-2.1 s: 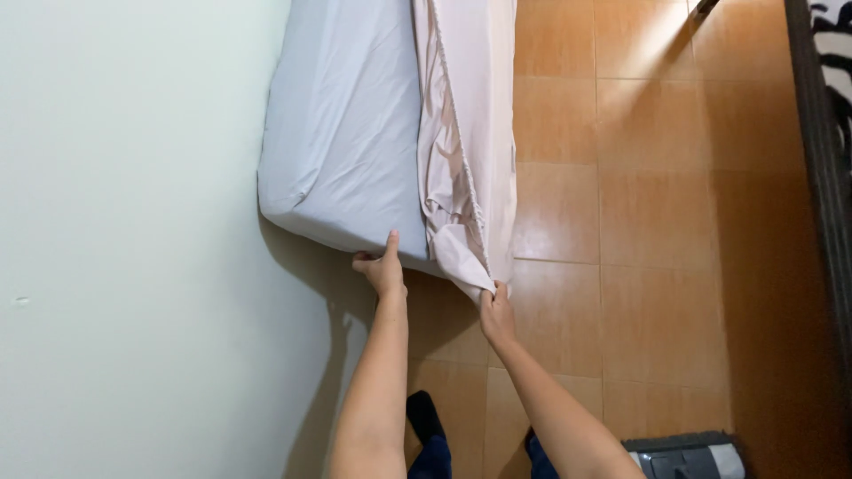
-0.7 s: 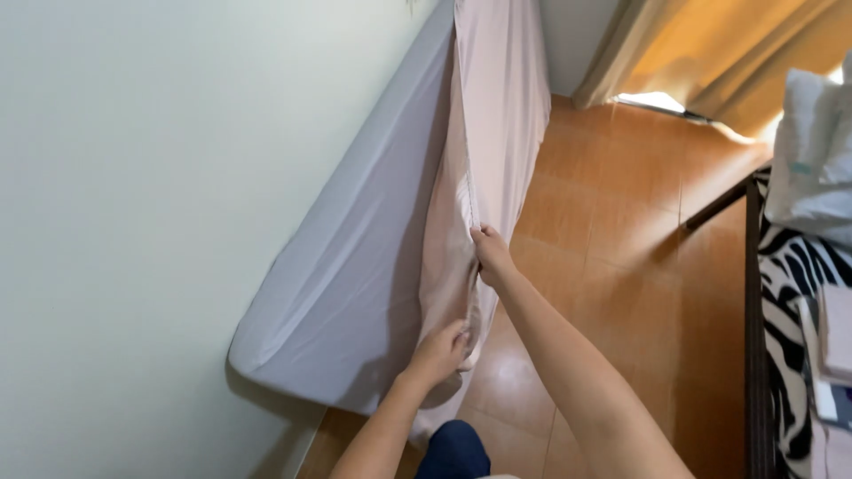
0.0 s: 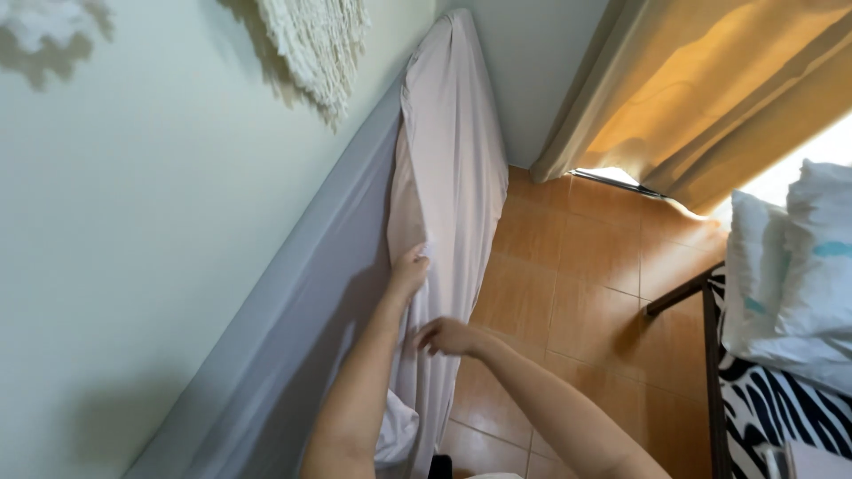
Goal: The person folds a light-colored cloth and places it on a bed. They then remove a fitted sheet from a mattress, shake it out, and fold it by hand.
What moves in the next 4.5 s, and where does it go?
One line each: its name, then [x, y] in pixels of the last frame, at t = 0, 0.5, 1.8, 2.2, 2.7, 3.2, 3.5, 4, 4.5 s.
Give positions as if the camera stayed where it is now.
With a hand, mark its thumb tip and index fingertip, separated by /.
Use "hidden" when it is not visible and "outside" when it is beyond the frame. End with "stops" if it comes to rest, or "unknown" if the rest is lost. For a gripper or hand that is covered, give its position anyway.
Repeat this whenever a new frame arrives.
pale pink fitted sheet: [446, 226] [471, 153] [484, 59] [483, 53] [472, 67] [470, 55] [464, 72] [460, 82] [458, 104]
left hand: [427, 261]/[429, 247] [466, 222]/[460, 230] [471, 59]/[471, 75] [425, 24]/[412, 31] [449, 21]/[445, 25] [468, 1]/[467, 7] outside/[446, 10] [445, 4]/[437, 4] [442, 4]/[443, 21]
right hand: [429, 348]/[415, 345] [450, 173]/[444, 172] [469, 62]/[463, 63] [480, 63]/[473, 65] [460, 30]/[460, 33] outside [422, 10]/[418, 10] outside/[420, 3] [435, 34]/[431, 35]

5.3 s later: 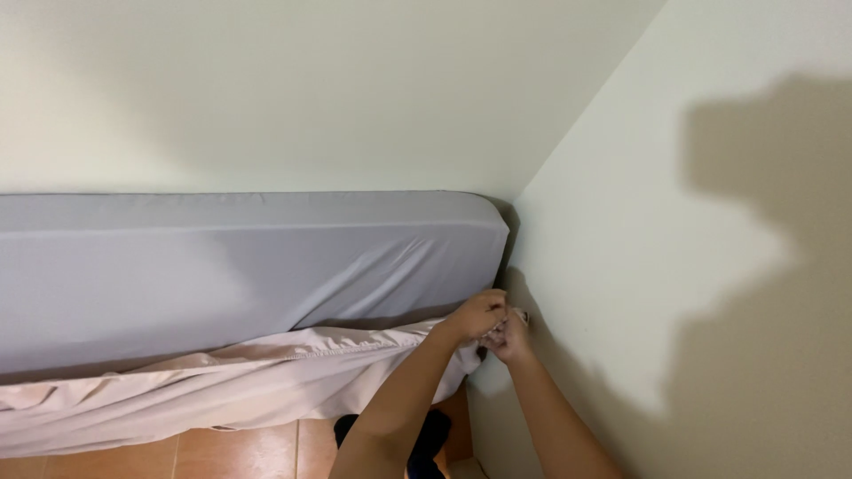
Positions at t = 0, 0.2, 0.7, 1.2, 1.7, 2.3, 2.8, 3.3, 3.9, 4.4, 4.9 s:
pale pink fitted sheet: [306, 379] [301, 384] [205, 379] [153, 416] [133, 437] [142, 441] [205, 426] [203, 429] [183, 444] [175, 440] [203, 434]
left hand: [503, 317]/[503, 318] [486, 330]/[484, 327] [407, 386]/[423, 357] [310, 458]/[334, 449] outside/[300, 475] [243, 466]/[254, 459] [188, 469]/[201, 472] outside outside outside/[316, 472] outside/[333, 468]
right hand: [511, 303]/[496, 306] [492, 317]/[485, 320] [415, 365]/[413, 358] [354, 435]/[365, 420] outside outside/[273, 471] [277, 453]/[280, 447] outside outside outside [355, 467]/[356, 457]

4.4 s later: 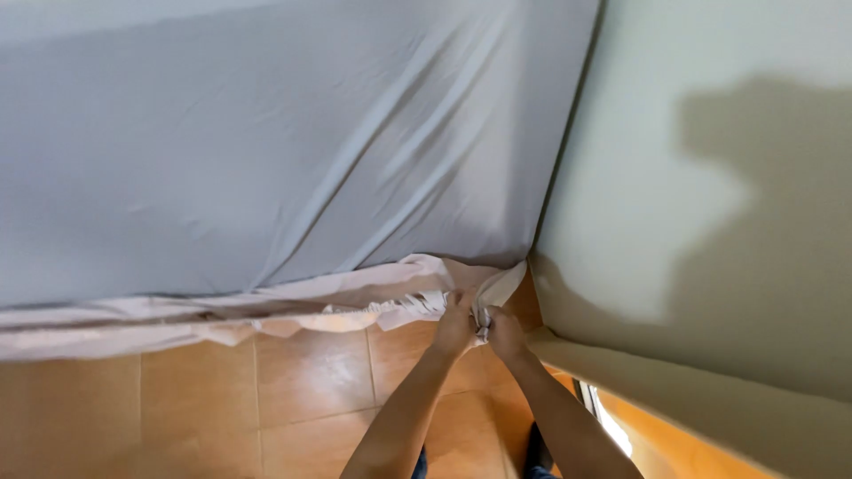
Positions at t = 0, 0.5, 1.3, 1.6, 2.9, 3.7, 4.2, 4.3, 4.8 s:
pale pink fitted sheet: [326, 303] [339, 311] [356, 316] [342, 316] [216, 436] outside outside outside outside
left hand: [488, 332]/[477, 288] [486, 318]/[477, 305] [462, 307]/[467, 297] [455, 303]/[457, 291] [332, 412]/[312, 378] [172, 429]/[160, 398] outside outside outside
right hand: [487, 322]/[485, 319] [492, 305]/[490, 296] [519, 292]/[511, 278] [490, 301]/[484, 291] [365, 316]/[351, 299] [219, 386]/[182, 371] [86, 273]/[60, 255] [49, 277]/[18, 257] outside

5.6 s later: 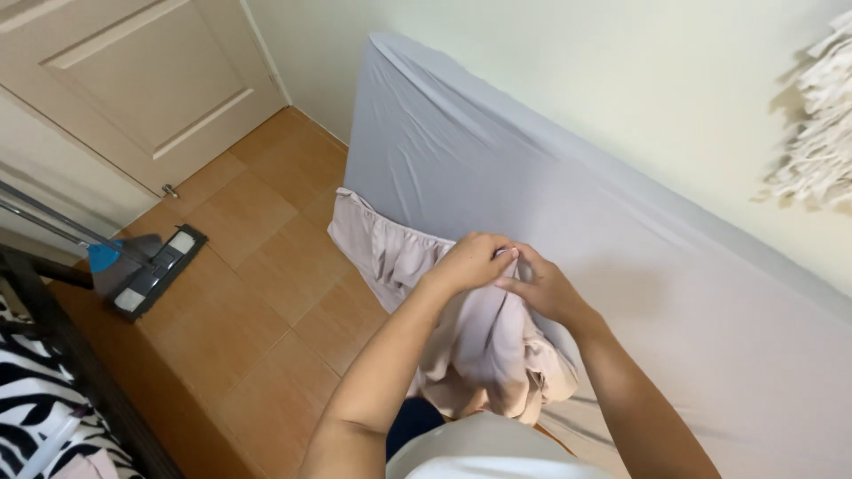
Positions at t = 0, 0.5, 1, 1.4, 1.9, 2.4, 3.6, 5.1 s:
pale pink fitted sheet: [466, 319] [428, 254] [368, 234] [400, 238] [347, 196] [342, 180] [317, 150] [315, 199]
left hand: [514, 252]/[509, 252] [408, 211]/[408, 214] [401, 184]/[402, 189] [396, 210]/[405, 206] [364, 181]/[362, 183] [310, 191]/[332, 185] [317, 98]/[321, 108] [301, 168]/[307, 173]
right hand: [504, 274]/[507, 254] [523, 183]/[521, 190] [406, 206]/[408, 208] [458, 216]/[454, 216] [332, 184]/[375, 168] [358, 170]/[350, 178] [335, 178]/[335, 182] [299, 206]/[308, 214]

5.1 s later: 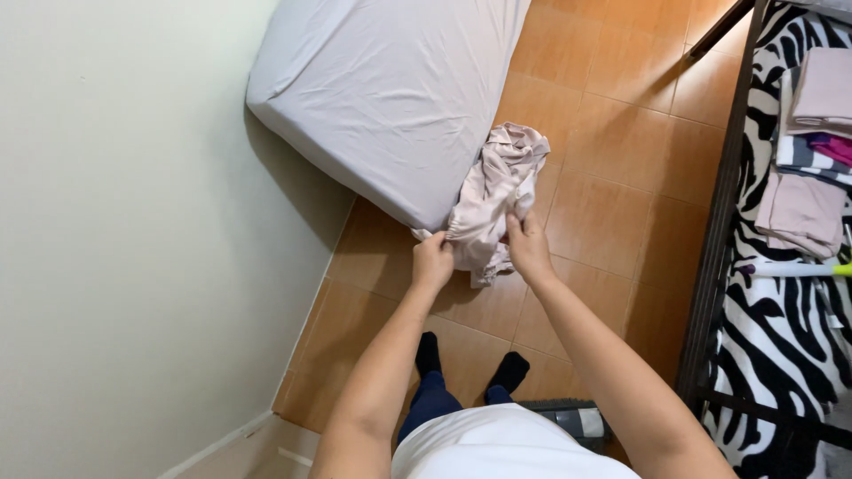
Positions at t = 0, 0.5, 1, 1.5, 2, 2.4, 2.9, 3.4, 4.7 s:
pale pink fitted sheet: [493, 200] [479, 210] [481, 202] [500, 195] [506, 206] [507, 214] [505, 230] [510, 227] [566, 235]
grey mattress: [393, 93] [393, 93] [393, 93] [393, 93] [393, 93] [371, 111] [376, 125] [379, 116] [435, 23]
left hand: [454, 241]/[455, 237] [451, 239]/[446, 247] [430, 222]/[433, 225] [424, 217]/[427, 223] [435, 230]/[439, 233] [452, 226]/[448, 237] [442, 224]/[444, 229] [431, 210]/[435, 215] [642, 150]/[632, 151]
right hand: [509, 215]/[507, 210] [458, 263]/[457, 256] [477, 258]/[476, 258] [486, 262]/[488, 262] [499, 255]/[505, 258] [462, 240]/[483, 237] [455, 253]/[473, 241] [530, 279]/[539, 281] [622, 221]/[662, 204]

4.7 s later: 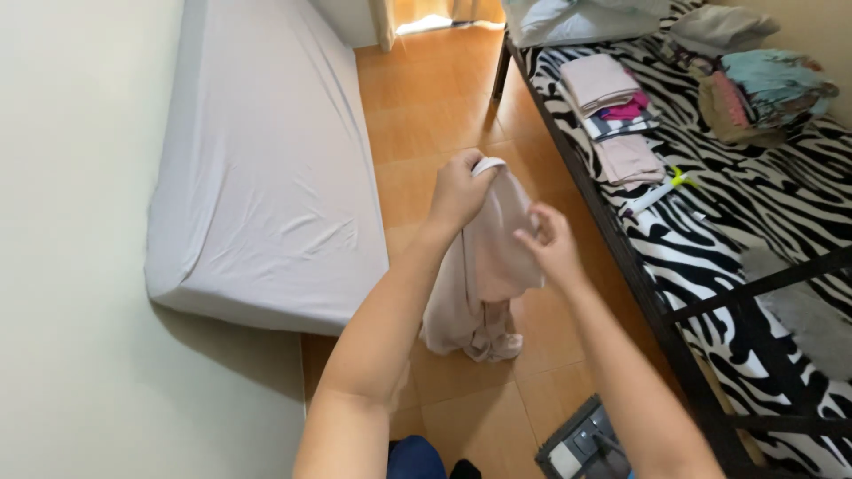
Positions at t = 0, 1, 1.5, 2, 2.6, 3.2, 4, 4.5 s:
pale pink fitted sheet: [482, 266] [491, 201] [503, 177] [485, 190] [503, 187] [499, 186] [490, 208] [473, 188]
left hand: [494, 166]/[487, 172] [464, 69]/[456, 80] [487, 137]/[486, 141] [485, 102]/[497, 95] [469, 170]/[478, 163] [455, 125]/[450, 122] [503, 129]/[505, 133] [422, 94]/[432, 102]
right hand: [517, 234]/[536, 206] [593, 94]/[588, 86] [567, 71]/[559, 63] [497, 117]/[502, 98] [564, 87]/[555, 104] [582, 96]/[567, 109] [506, 132]/[497, 143] [507, 155]/[511, 152]

